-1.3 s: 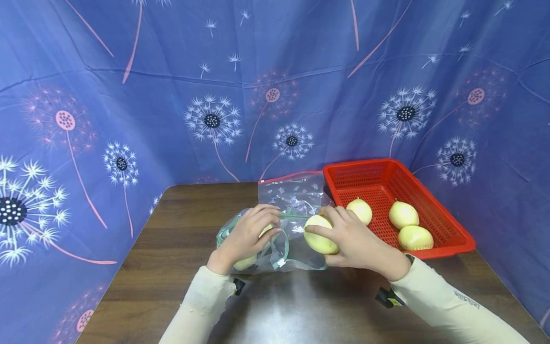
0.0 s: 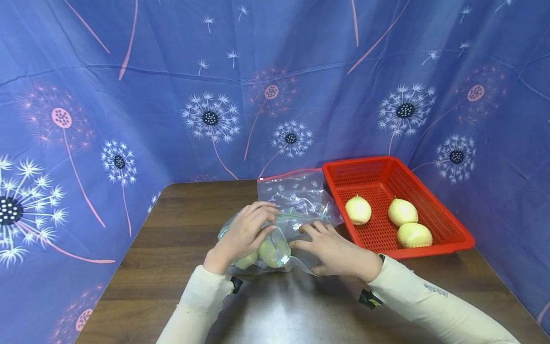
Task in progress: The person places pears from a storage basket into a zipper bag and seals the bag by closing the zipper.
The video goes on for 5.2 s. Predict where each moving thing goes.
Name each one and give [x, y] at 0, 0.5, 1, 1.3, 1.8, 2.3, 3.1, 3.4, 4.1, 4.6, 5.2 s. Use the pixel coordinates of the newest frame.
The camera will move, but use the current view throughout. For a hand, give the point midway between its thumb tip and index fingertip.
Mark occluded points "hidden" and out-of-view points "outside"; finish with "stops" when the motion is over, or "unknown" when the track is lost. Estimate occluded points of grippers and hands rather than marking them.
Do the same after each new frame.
yellow pear: [274, 250] [274, 250] [274, 250] [274, 250] [274, 250] [274, 250] [274, 250] [274, 250] [274, 250] [274, 250] [266, 237]
left hand: [280, 228] [280, 228] [283, 227] [283, 227] [285, 229] [290, 233] [298, 242] [295, 251] [282, 256] [274, 252] [253, 240]
right hand: [305, 261] [306, 258] [321, 236] [330, 223] [325, 226] [321, 232] [323, 227] [325, 225] stops

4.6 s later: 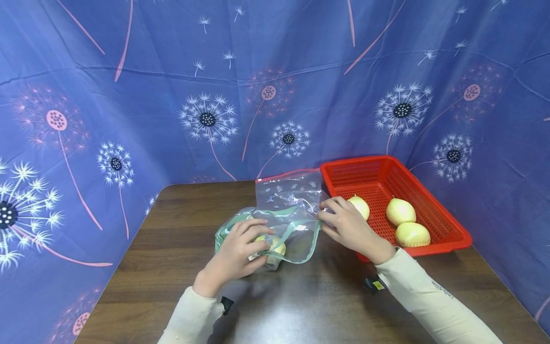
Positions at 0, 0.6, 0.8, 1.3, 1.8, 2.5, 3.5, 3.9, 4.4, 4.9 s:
clear bag with green zipper: [272, 238] [271, 236] [267, 236] [262, 238] [266, 237] [286, 230] [296, 230] stops
yellow pear: [272, 247] [263, 238] [263, 239] [271, 246] [285, 256] [315, 260] [330, 256] stops
left hand: [272, 253] [251, 242] [238, 234] [217, 220] [212, 204] [230, 184] [243, 190] [239, 190] [239, 189] [247, 192]
right hand: [326, 223] [325, 223] [325, 222] [329, 211] [337, 196] [356, 176] [361, 177] [363, 178] [363, 177] [325, 183]

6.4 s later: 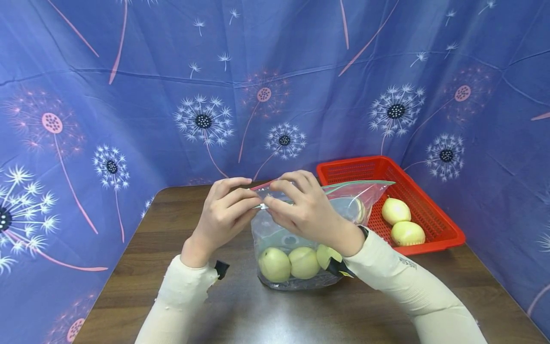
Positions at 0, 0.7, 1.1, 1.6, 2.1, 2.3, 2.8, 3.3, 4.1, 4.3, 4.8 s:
left hand: [265, 204] [256, 203] [248, 200] [245, 200] [240, 201] [239, 201] [237, 202] [236, 202] [254, 216] [261, 228] [270, 246]
right hand: [272, 205] [288, 201] [301, 198] [322, 194] [343, 192] [351, 192] [369, 189] [377, 190] [360, 206] [354, 219] [342, 242]

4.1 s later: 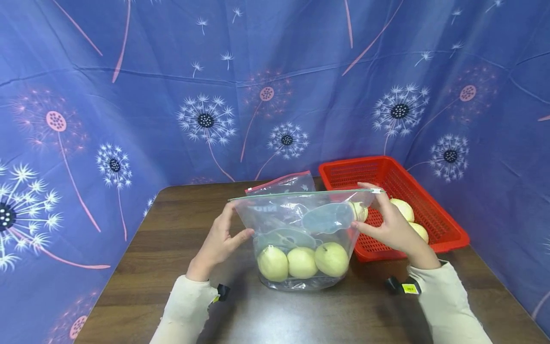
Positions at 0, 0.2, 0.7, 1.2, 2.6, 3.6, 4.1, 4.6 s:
clear bag with green zipper: [302, 237] [302, 237] [302, 241] [296, 238] [205, 232] [201, 253] stops
yellow pear: [332, 259] [332, 259] [331, 260] [327, 256] [227, 261] [218, 262] stops
left hand: [255, 216] [262, 228] [271, 246] [265, 240] [174, 234] [167, 252] [167, 252] [174, 238]
right hand: [363, 206] [357, 220] [345, 243] [336, 234] [240, 216] [236, 242] [240, 242] [259, 229]

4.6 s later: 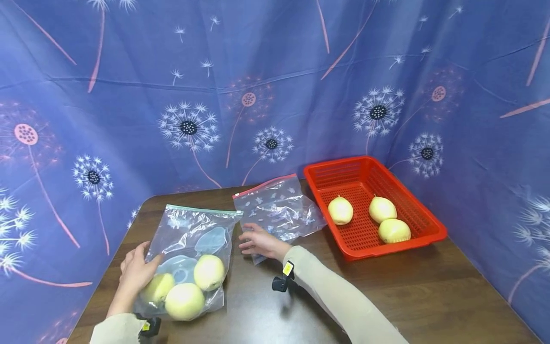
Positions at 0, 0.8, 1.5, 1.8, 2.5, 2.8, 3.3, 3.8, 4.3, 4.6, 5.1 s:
clear bag with red zipper: [277, 212] [269, 215] [269, 215] [270, 212] [269, 215] [269, 208] [264, 188] [260, 185] [260, 207] [263, 212] [264, 220]
left hand: [158, 248] [215, 215] [260, 227] [266, 232] [263, 234] [264, 228] [254, 212] [239, 213] [236, 220] [230, 217] [216, 198]
right hand: [246, 234] [289, 191] [298, 209] [300, 212] [303, 215] [301, 207] [301, 193] [307, 199] [308, 222] [308, 226] [310, 229]

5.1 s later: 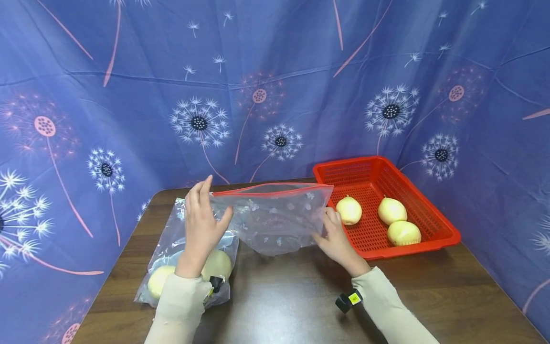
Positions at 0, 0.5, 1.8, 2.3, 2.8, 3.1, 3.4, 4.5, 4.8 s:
clear bag with red zipper: [274, 218] [275, 219] [274, 221] [277, 221] [281, 220] [279, 228] [279, 237] [281, 249] [279, 249]
left hand: [225, 194] [227, 200] [239, 206] [247, 213] [258, 221] [266, 221] [276, 225] [277, 228] [266, 228]
right hand: [318, 228] [321, 229] [303, 211] [298, 212] [303, 217] [309, 215] [311, 213] [310, 227] [317, 224]

